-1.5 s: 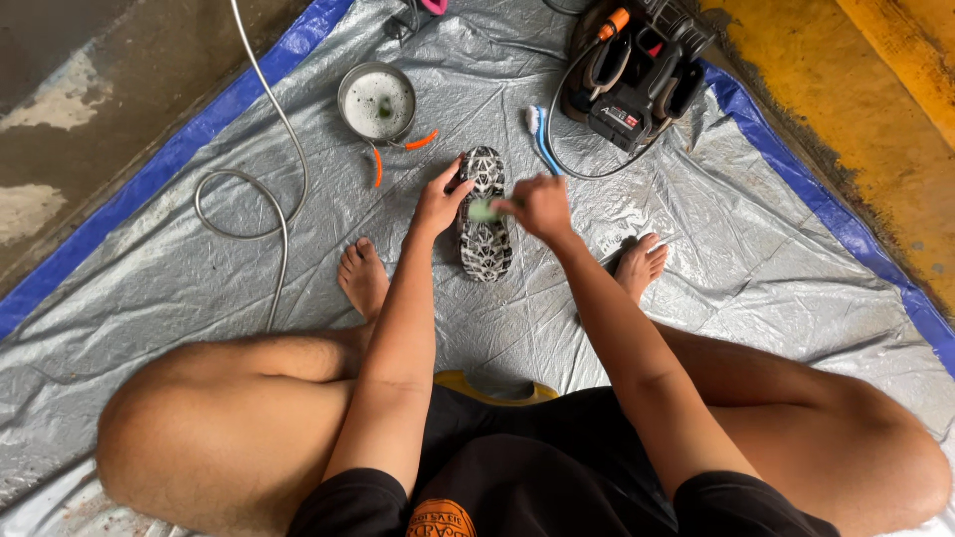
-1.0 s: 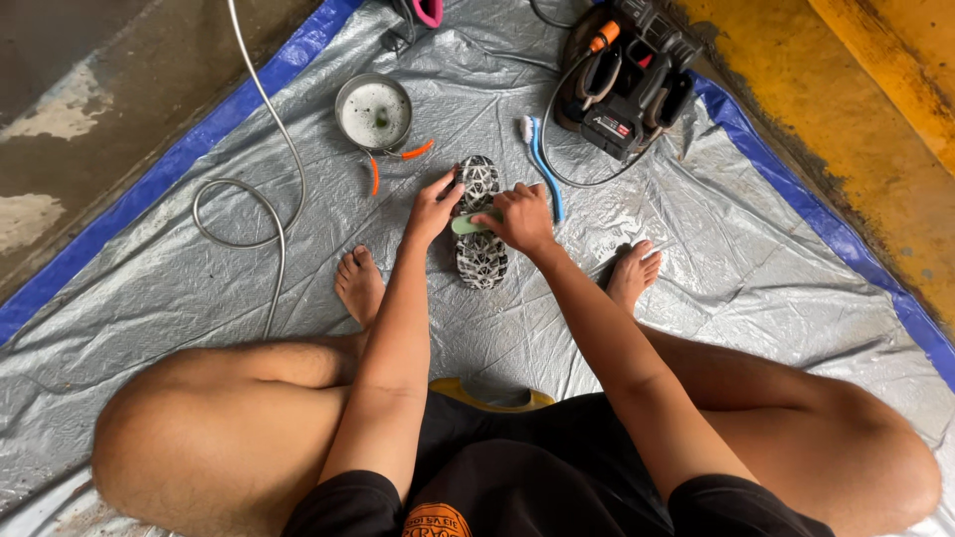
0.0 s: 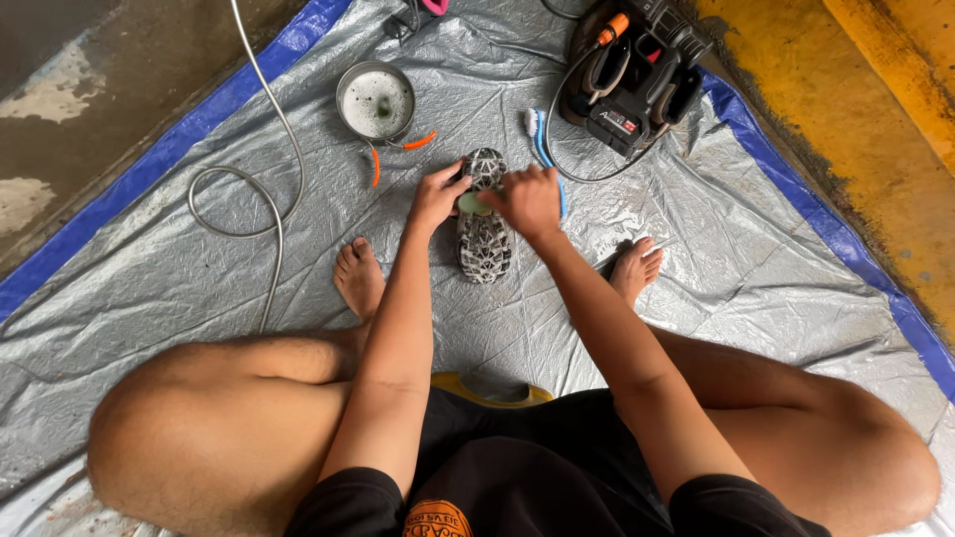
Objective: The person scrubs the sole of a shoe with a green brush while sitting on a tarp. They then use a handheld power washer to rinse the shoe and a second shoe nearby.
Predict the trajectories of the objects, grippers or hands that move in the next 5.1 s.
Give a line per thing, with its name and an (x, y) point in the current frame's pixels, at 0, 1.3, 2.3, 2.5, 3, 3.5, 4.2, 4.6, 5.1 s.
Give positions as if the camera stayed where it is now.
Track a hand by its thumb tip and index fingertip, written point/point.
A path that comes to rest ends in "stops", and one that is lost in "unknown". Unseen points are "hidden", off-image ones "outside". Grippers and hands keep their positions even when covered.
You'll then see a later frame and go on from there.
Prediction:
dark shoe with soapy treaded sole: (483, 218) (474, 216) (478, 209) (478, 200) (483, 206) (483, 245) (480, 235) (506, 217) (509, 219)
green scrub brush: (480, 201) (495, 201) (508, 178) (506, 178) (504, 178) (512, 229) (513, 216) (519, 199) (546, 216)
left hand: (474, 178)/(465, 159) (453, 174)/(449, 161) (458, 170)/(450, 153) (467, 162)/(450, 144) (460, 196)/(451, 146) (457, 210)/(506, 195) (453, 225)/(495, 204) (516, 257)/(472, 227) (514, 227)/(492, 225)
right hand: (476, 197)/(508, 194) (499, 200)/(522, 200) (512, 185)/(508, 208) (510, 181)/(504, 198) (502, 183)/(499, 198) (489, 237)/(496, 244) (489, 227)/(500, 232) (506, 223)/(527, 212) (505, 225)/(526, 227)

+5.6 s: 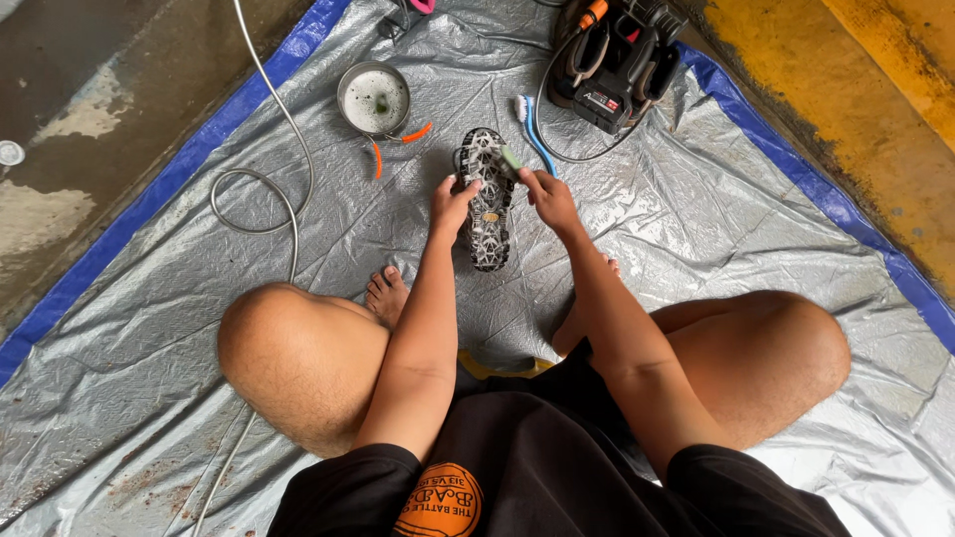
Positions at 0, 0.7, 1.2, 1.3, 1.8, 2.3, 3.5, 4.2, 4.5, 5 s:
green scrub brush: (513, 163) (507, 213) (509, 217) (512, 214) (517, 201) (500, 216) (517, 211) (502, 196) (492, 232) (494, 221)
left hand: (485, 181)/(465, 175) (477, 185)/(457, 182) (470, 186)/(452, 183) (470, 187)/(452, 183) (466, 190)/(452, 188) (474, 191)/(459, 188) (484, 194)/(467, 190) stops
right hand: (519, 170)/(517, 188) (508, 217)/(523, 208) (510, 223)/(534, 217) (513, 215)/(537, 214) (518, 205)/(542, 201) (498, 213)/(526, 203) (524, 207)/(537, 223) (505, 194)/(520, 209) (497, 224)/(518, 222) (498, 223)/(519, 212)

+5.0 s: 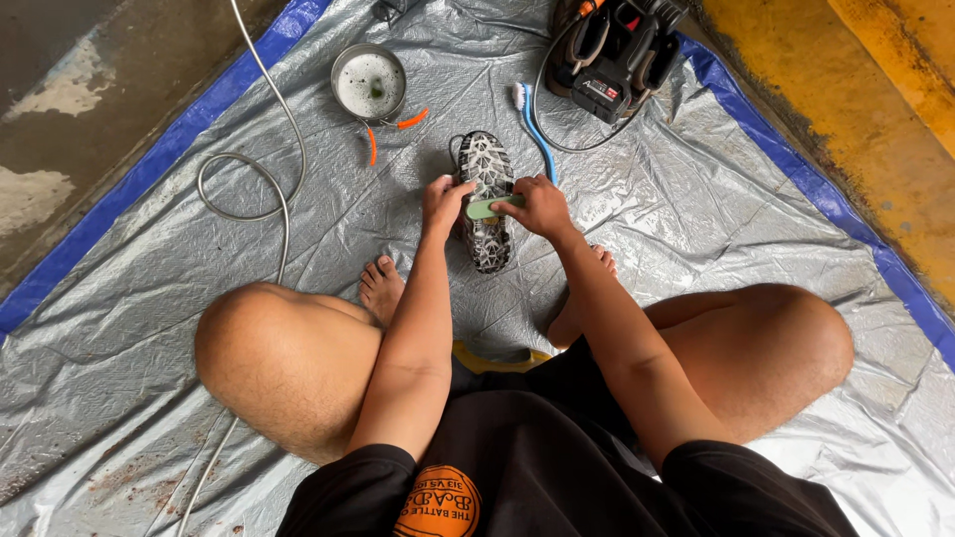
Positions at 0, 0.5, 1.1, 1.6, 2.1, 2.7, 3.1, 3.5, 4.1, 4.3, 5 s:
dark shoe with soapy treaded sole: (486, 201) (488, 201) (489, 201) (489, 206) (488, 203) (480, 179) stops
green scrub brush: (489, 207) (488, 212) (487, 214) (502, 195) (473, 208) (504, 180) (486, 187) (483, 182) (492, 181) (497, 175) (491, 172)
left hand: (477, 182)/(467, 182) (479, 184)/(468, 181) (482, 184)/(468, 181) (479, 188)/(468, 185) (481, 187)/(472, 180) (473, 173)/(462, 161) stops
right hand: (494, 209)/(515, 198) (497, 211)/(512, 200) (492, 218)/(517, 203) (508, 196)/(528, 188) (474, 204)/(495, 198) (512, 176)/(538, 174) (492, 178)/(519, 184) (492, 177)/(520, 180) (501, 182)/(525, 182) (503, 174)/(529, 176) (497, 174)/(522, 174)

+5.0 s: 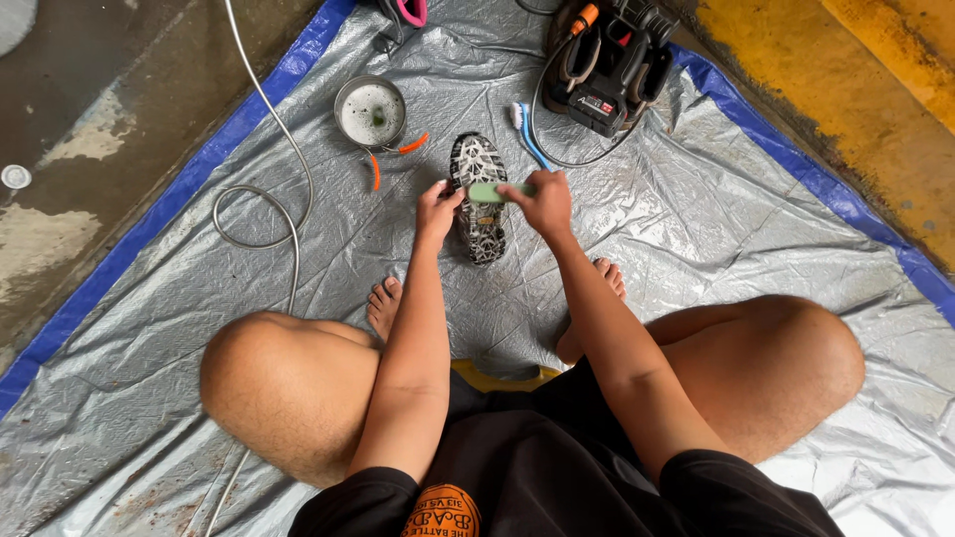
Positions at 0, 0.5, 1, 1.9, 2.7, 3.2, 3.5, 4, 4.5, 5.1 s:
green scrub brush: (491, 192) (495, 205) (498, 190) (508, 203) (488, 197) (486, 197) (475, 210) (481, 202) (492, 191) (487, 214)
right hand: (497, 194)/(522, 192) (502, 203)/(525, 196) (508, 189)/(532, 185) (513, 206)/(532, 214) (496, 199)/(521, 191) (498, 197)/(516, 194) (481, 210)/(501, 203) (487, 200)/(512, 194) (494, 188)/(526, 184) (489, 209)/(518, 207)

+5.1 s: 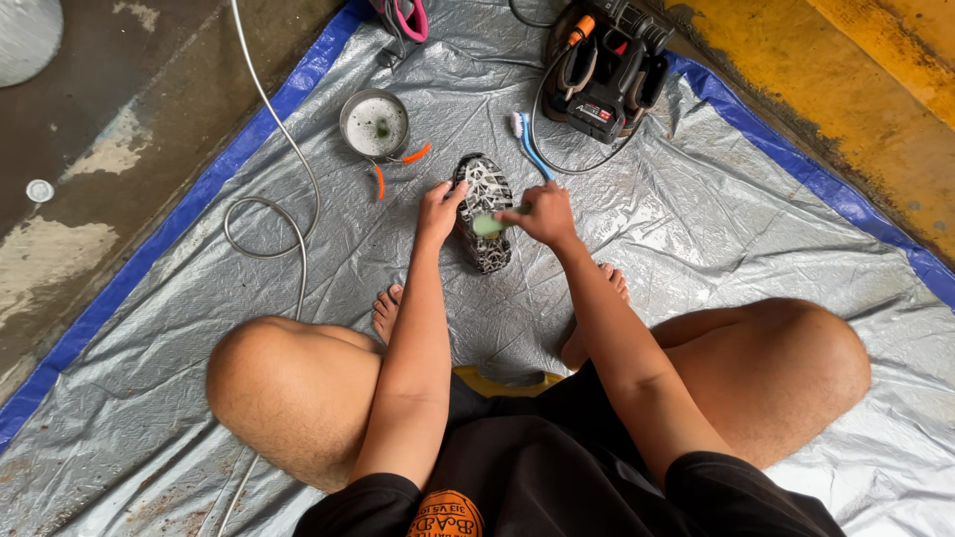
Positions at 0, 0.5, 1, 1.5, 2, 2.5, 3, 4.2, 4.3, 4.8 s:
green scrub brush: (492, 222) (505, 196) (525, 197) (497, 207) (497, 200) (485, 202) (507, 193) (507, 179) (502, 187) (504, 178)
left hand: (463, 183)/(457, 188) (461, 184)/(456, 186) (458, 181)/(447, 175) (461, 183)/(450, 175) (460, 184)/(450, 174) (461, 184)/(451, 172) (460, 187)/(451, 175) (468, 190)/(460, 176) (468, 189)/(461, 176) (474, 191)/(466, 168)
right hand: (495, 218)/(523, 215) (507, 195)/(538, 193) (529, 194)/(555, 195) (499, 208)/(524, 204) (498, 203)/(522, 209) (492, 199)/(515, 203) (512, 191)/(537, 196) (511, 182)/(537, 189) (508, 185)/(533, 191) (511, 174)/(537, 181)

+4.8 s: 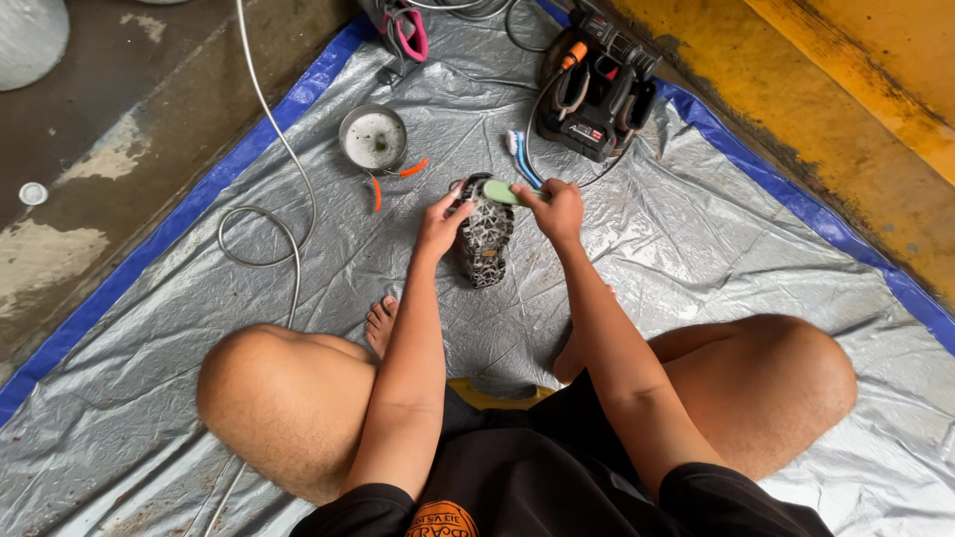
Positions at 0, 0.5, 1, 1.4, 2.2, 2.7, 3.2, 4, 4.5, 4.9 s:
dark shoe with soapy treaded sole: (485, 230) (489, 232) (493, 233) (494, 234) (495, 234) (494, 240) (487, 240) (482, 241) (481, 237) (497, 246)
green scrub brush: (504, 192) (495, 192) (501, 195) (500, 195) (513, 181) (485, 195) (499, 190) (487, 191) (513, 201) (486, 207)
left hand: (475, 204)/(467, 181) (477, 207)/(467, 181) (493, 223)/(478, 179) (494, 225)/(479, 180) (497, 235)/(485, 175) (494, 243)/(482, 193) (488, 226)/(476, 192) (486, 224)/(473, 190) (488, 226)/(471, 191) (513, 221)/(495, 198)
right hand: (511, 188)/(536, 195) (500, 191)/(526, 192) (507, 193)/(533, 199) (506, 195)/(535, 200) (518, 180)/(542, 194) (488, 189)/(513, 196) (504, 187)/(524, 199) (495, 187)/(507, 210) (514, 194)/(519, 214) (481, 195)/(516, 192)

